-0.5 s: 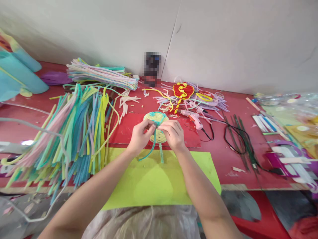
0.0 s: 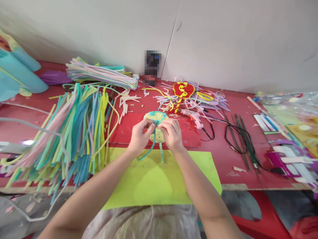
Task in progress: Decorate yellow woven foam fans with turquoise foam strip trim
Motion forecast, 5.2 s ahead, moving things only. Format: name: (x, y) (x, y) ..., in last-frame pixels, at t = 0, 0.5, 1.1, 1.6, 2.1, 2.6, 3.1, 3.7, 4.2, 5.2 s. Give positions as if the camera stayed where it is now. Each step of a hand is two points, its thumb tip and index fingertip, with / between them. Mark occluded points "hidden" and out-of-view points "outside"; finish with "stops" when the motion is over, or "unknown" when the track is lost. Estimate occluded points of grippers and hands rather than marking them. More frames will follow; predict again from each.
turquoise strip with coiled flower end: (154, 142) (155, 141) (154, 140) (155, 141) (155, 141) (155, 141) (155, 141) (154, 140) (156, 143) (154, 123)
left hand: (154, 124)/(155, 128) (154, 124)/(155, 127) (153, 122)/(153, 126) (155, 123)/(155, 127) (155, 123)/(155, 127) (154, 124)/(155, 127) (156, 124)/(156, 127) (155, 123)/(155, 126) (155, 123)/(157, 128) (131, 110)/(135, 109)
right hand: (160, 127)/(158, 126) (160, 126)/(159, 125) (162, 124)/(161, 123) (161, 126)/(159, 125) (161, 126)/(159, 125) (160, 126)/(159, 125) (161, 125)/(160, 124) (164, 123)/(162, 127) (163, 124)/(162, 128) (183, 114)/(181, 118)

